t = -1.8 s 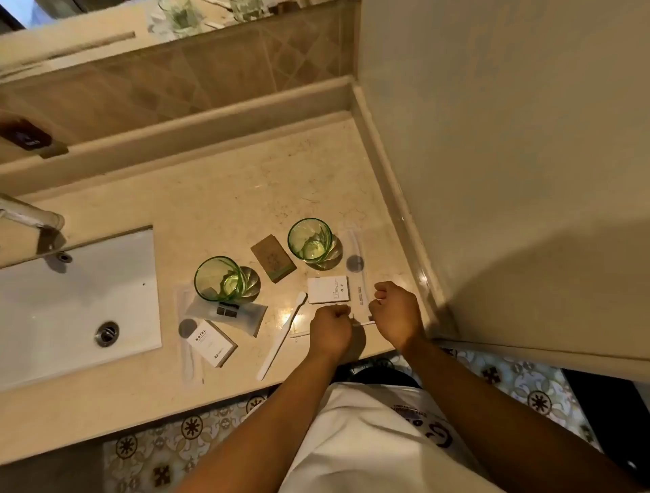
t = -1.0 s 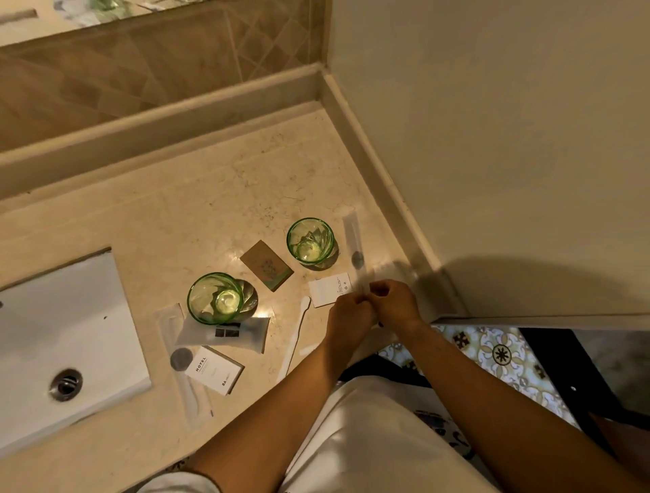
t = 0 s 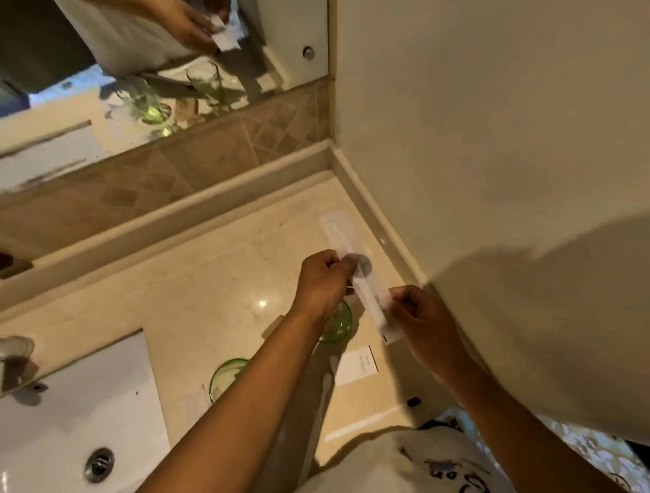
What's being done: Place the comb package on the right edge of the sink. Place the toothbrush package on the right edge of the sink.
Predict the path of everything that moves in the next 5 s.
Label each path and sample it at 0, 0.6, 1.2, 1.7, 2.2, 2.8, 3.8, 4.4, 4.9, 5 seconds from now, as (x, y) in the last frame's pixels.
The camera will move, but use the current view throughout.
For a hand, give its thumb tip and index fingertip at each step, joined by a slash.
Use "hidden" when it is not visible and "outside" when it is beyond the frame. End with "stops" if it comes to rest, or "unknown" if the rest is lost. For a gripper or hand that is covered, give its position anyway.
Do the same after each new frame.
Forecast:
translucent comb package: (365, 278) (330, 232) (332, 221) (332, 221) (345, 209) stops
translucent toothbrush package: (197, 409) (197, 409) (197, 409) (197, 409) (197, 409) (197, 409) (197, 409) (197, 409) (202, 453) (201, 460)
left hand: (351, 258)/(352, 270) (316, 223)/(315, 234) (320, 209)/(315, 216) (320, 216)/(319, 207) (335, 207)/(329, 192) (330, 211)/(321, 194) (214, 440)/(212, 427) outside outside outside
right hand: (385, 304)/(383, 306) (343, 269)/(344, 246) (337, 252)/(345, 242) (329, 252)/(335, 233) (333, 240)/(343, 220) (333, 242)/(348, 221) (279, 412)/(272, 407) (257, 465)/(244, 445) (246, 479)/(228, 450) (239, 482)/(228, 455)

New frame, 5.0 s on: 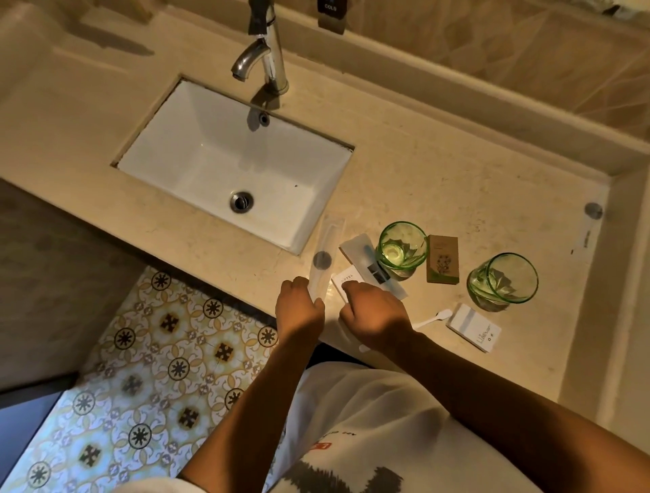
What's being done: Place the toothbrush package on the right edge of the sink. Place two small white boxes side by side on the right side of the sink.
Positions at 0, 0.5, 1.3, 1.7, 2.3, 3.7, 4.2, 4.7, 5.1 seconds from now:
translucent toothbrush package: (321, 263) (317, 274) (438, 221) (516, 223) (549, 216) (540, 216) (547, 212) (552, 206) (552, 206)
left hand: (316, 297)/(306, 286) (321, 306)/(314, 307) (436, 230)/(434, 226) (534, 218)/(534, 228) (576, 197)/(565, 203) (558, 197)/(564, 184) (555, 198)/(555, 181) (524, 224)/(526, 229) (479, 279)/(480, 289)
right hand: (343, 300)/(343, 279) (325, 293)/(333, 293) (452, 237)/(442, 240) (513, 243)/(515, 244) (568, 230)/(560, 239) (539, 231)/(547, 221) (547, 234)/(557, 223) (556, 278)/(556, 269) (509, 323)/(512, 310)

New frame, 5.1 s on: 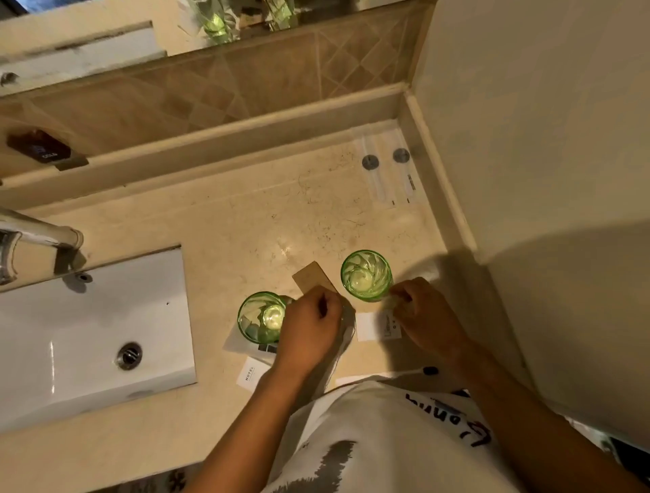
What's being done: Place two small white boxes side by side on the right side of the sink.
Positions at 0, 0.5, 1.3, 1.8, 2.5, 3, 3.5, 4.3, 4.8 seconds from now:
small white box: (378, 325) (382, 327) (351, 283) (315, 237) (316, 175) (331, 162) (335, 143) stops
left hand: (336, 302)/(343, 311) (361, 335)/(363, 327) (325, 304)/(319, 280) (280, 249)/(293, 248) (313, 190)/(303, 187) (316, 172)/(322, 169) (326, 150)/(331, 147) (298, 167)/(307, 165) (197, 308)/(208, 303)
right hand: (395, 305)/(391, 291) (398, 331)/(401, 309) (378, 276)/(370, 260) (337, 238)/(329, 221) (330, 179)/(332, 164) (343, 165)/(339, 150) (347, 151)/(344, 140) (351, 168)/(348, 154) (263, 298)/(255, 300)

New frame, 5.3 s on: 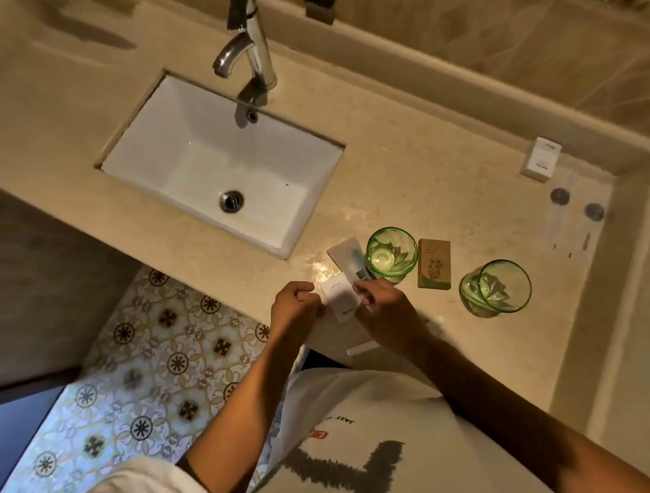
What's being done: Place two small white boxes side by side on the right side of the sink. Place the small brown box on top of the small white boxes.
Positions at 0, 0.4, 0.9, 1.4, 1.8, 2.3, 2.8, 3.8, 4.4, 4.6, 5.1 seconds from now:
small white box: (341, 297) (331, 298) (334, 250) (456, 185) (499, 166) (511, 167) (513, 164) (520, 149) stops
left hand: (311, 299)/(319, 290) (314, 302)/(324, 306) (318, 249)/(318, 234) (430, 200)/(436, 176) (479, 183)/(487, 162) (492, 179)/(502, 165) (492, 181)/(505, 165) (502, 167)/(512, 147) (505, 171)/(509, 169) (492, 205)/(505, 207) (480, 257)/(486, 255)
right hand: (357, 301)/(358, 287) (353, 298)/(348, 286) (363, 252)/(354, 225) (472, 203)/(480, 173) (510, 190)/(517, 173) (510, 183)/(519, 169) (513, 184)/(521, 172) (522, 167)/(533, 154) (538, 202)/(546, 186) (536, 235)/(538, 221) (544, 279)/(541, 272)

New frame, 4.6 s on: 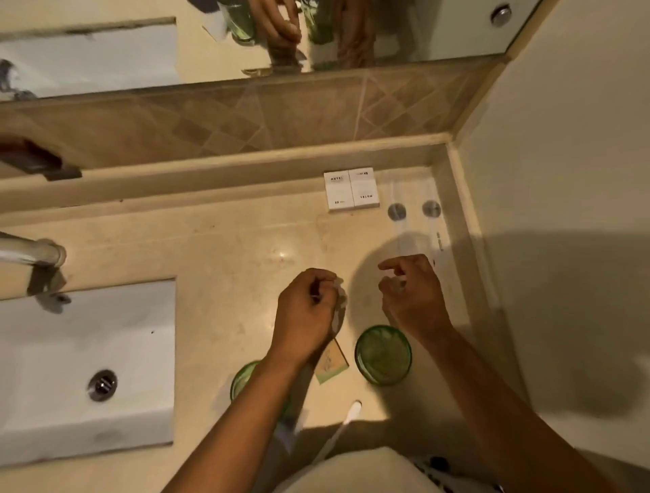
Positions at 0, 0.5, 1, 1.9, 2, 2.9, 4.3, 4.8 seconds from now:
small brown box: (329, 359) (329, 359) (329, 359) (300, 324) (287, 304) (353, 187) (348, 177) (348, 177)
left hand: (327, 283)/(339, 279) (336, 356)/(343, 346) (290, 383)/(316, 370) (269, 301)/(278, 290) (258, 287)/(264, 271) (330, 202)/(331, 183) (328, 255)/(343, 252) (355, 334)/(361, 338)
right hand: (385, 279)/(380, 264) (407, 334)/(402, 324) (326, 422)/(325, 423) (294, 368)/(307, 335) (282, 359)/(297, 317) (372, 196)/(373, 185) (393, 255)/(385, 247) (410, 371)/(397, 336)

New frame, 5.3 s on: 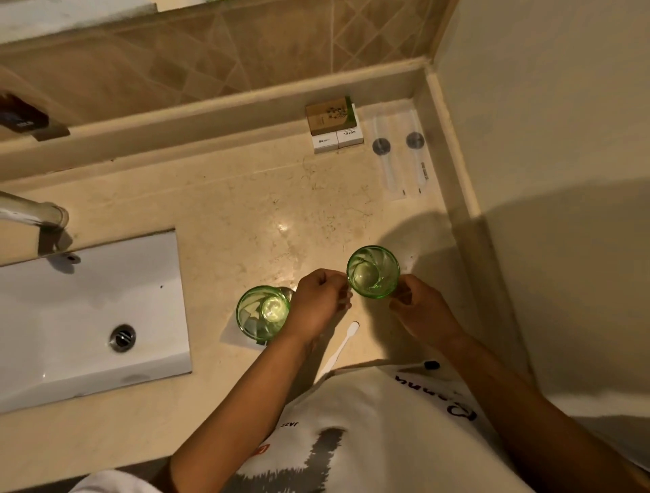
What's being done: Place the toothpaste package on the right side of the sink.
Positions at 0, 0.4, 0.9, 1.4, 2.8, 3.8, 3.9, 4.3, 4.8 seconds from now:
frosted toothpaste package with black label: (256, 337) (256, 337) (258, 347) (182, 378) (283, 161) (283, 152) stops
left hand: (341, 286)/(350, 290) (302, 360)/(313, 363) (262, 367)/(266, 368) (192, 377)/(201, 374) (269, 171)/(270, 160) (282, 176)/(279, 155) (282, 175)/(279, 155) (280, 177)/(276, 162) (224, 290)/(241, 283)
right hand: (389, 302)/(387, 292) (333, 346)/(323, 331) (280, 354)/(288, 350) (216, 390)/(216, 383) (290, 162)/(293, 164) (292, 159)/(288, 144) (291, 160)/(288, 144) (299, 163)/(296, 144) (278, 281)/(265, 271)

